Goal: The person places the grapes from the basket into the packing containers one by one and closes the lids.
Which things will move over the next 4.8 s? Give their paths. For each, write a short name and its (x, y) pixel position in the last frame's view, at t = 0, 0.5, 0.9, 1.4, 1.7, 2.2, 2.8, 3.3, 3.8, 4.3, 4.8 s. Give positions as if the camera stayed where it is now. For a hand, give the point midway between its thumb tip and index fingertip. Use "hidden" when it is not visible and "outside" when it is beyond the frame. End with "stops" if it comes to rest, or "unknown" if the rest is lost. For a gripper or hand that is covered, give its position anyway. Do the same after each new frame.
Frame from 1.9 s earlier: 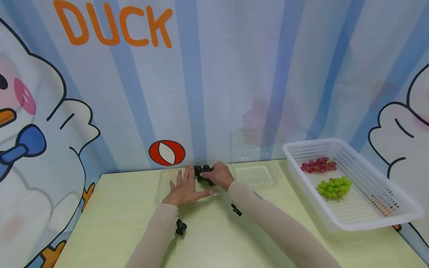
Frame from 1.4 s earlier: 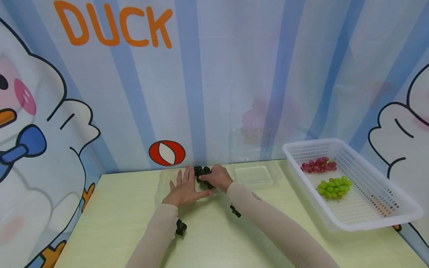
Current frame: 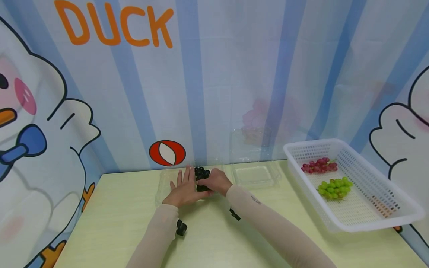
right hand: (203, 180) (204, 180) (205, 176) (203, 179) (203, 179) (206, 179) (214, 170) (227, 157) (246, 148) (266, 143) (275, 142)

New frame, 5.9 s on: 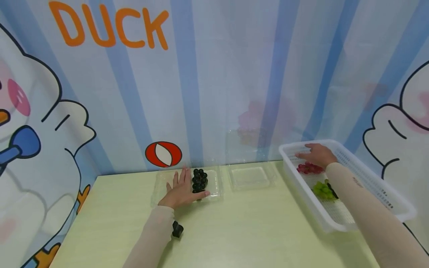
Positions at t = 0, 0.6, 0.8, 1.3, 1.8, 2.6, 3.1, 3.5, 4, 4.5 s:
right hand: (293, 149) (298, 155) (299, 157) (298, 163) (301, 165) (304, 168) (308, 169) (307, 171) (308, 169) (305, 167)

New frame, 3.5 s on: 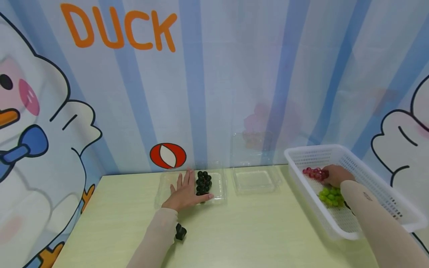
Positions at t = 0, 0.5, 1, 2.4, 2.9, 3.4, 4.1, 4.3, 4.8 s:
bunch of red grapes: (318, 174) (320, 172) (323, 171) (322, 163) (312, 159) (301, 156) (282, 155) (279, 156) (270, 159)
right hand: (312, 175) (314, 173) (311, 172) (313, 155) (305, 152) (294, 149) (277, 150) (275, 150) (266, 153)

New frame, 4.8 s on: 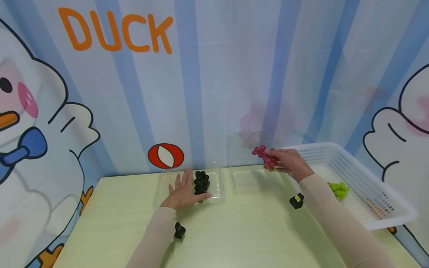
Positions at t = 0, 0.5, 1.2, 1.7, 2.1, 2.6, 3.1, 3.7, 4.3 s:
bunch of red grapes: (266, 158) (257, 160) (248, 162) (242, 165) (238, 167) (234, 169) (232, 170) (227, 170) (223, 171)
right hand: (262, 152) (254, 154) (244, 157) (240, 159) (236, 161) (232, 163) (229, 164) (225, 164) (221, 165)

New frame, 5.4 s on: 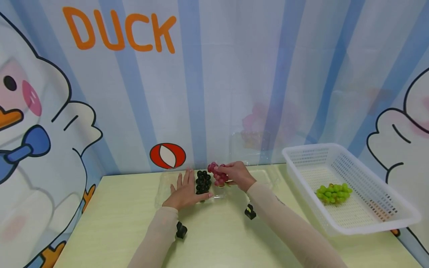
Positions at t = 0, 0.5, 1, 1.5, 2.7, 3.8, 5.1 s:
bunch of red grapes: (218, 173) (216, 175) (215, 177) (213, 179) stops
right hand: (216, 167) (215, 169) (214, 171) (213, 174) stops

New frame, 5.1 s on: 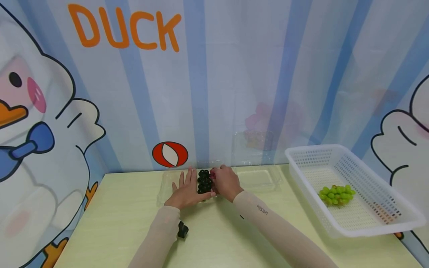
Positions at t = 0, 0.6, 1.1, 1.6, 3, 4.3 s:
right hand: (213, 174) (213, 177) (214, 178) (214, 179) stops

